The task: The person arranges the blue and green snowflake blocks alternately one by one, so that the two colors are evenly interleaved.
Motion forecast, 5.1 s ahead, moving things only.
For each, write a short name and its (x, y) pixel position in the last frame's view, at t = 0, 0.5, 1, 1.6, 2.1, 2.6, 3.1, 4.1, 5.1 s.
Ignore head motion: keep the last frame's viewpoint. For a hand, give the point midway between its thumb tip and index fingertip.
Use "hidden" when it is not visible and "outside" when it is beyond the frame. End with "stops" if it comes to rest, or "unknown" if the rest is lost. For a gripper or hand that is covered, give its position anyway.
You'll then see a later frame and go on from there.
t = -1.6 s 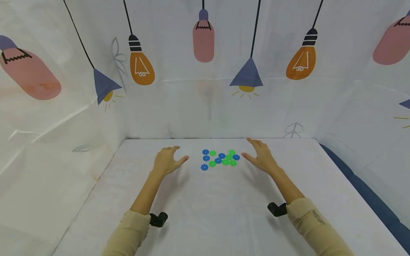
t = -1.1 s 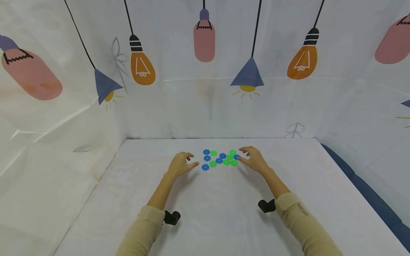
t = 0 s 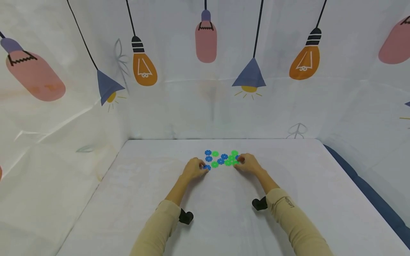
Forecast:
blue snowflake block: (207, 168) (207, 168) (208, 169) (207, 170) (206, 170) (196, 172) (174, 179) (167, 182) (163, 182)
left hand: (207, 170) (207, 171) (206, 173) (206, 174) (204, 174) (193, 175) (171, 183) (164, 187) (158, 186)

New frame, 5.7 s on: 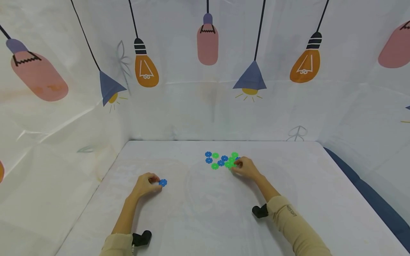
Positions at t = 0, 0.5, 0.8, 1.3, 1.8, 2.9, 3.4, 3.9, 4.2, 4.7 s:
green snowflake block: (232, 164) (219, 166) (210, 167) (196, 167) (185, 170) (171, 182) stops
right hand: (234, 169) (221, 169) (211, 170) (197, 170) (185, 173) (170, 186) stops

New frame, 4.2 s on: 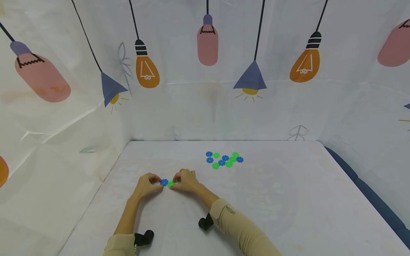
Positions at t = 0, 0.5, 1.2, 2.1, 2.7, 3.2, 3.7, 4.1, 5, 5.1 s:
right hand: (171, 187) (171, 187) (171, 188) (171, 187) (170, 186) (178, 177) (204, 160) (209, 160) (210, 162) (211, 162)

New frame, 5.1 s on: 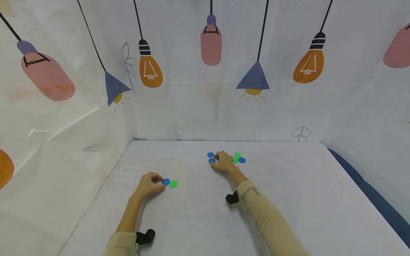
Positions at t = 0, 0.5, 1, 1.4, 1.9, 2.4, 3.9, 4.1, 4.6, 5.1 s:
left hand: (162, 186) (162, 186) (161, 186) (161, 186) (162, 185) (169, 182) (172, 184) stops

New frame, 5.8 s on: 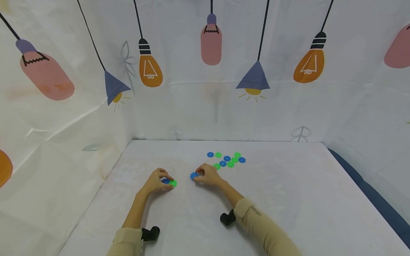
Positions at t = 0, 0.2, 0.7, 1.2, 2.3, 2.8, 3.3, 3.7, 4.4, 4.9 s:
blue snowflake block: (194, 176) (189, 181) (184, 186) (183, 187) stops
right hand: (195, 178) (189, 183) (184, 189) (182, 190) stops

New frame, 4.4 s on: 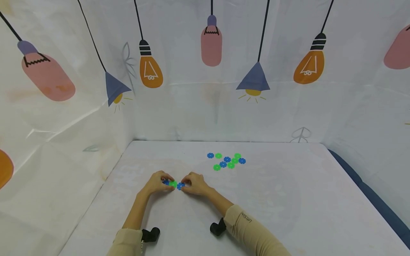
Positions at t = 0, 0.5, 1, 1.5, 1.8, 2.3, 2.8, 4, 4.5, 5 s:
right hand: (181, 189) (181, 189) (181, 188) (180, 188) (181, 188) (181, 188) (181, 188) (181, 189) (181, 188) (187, 178)

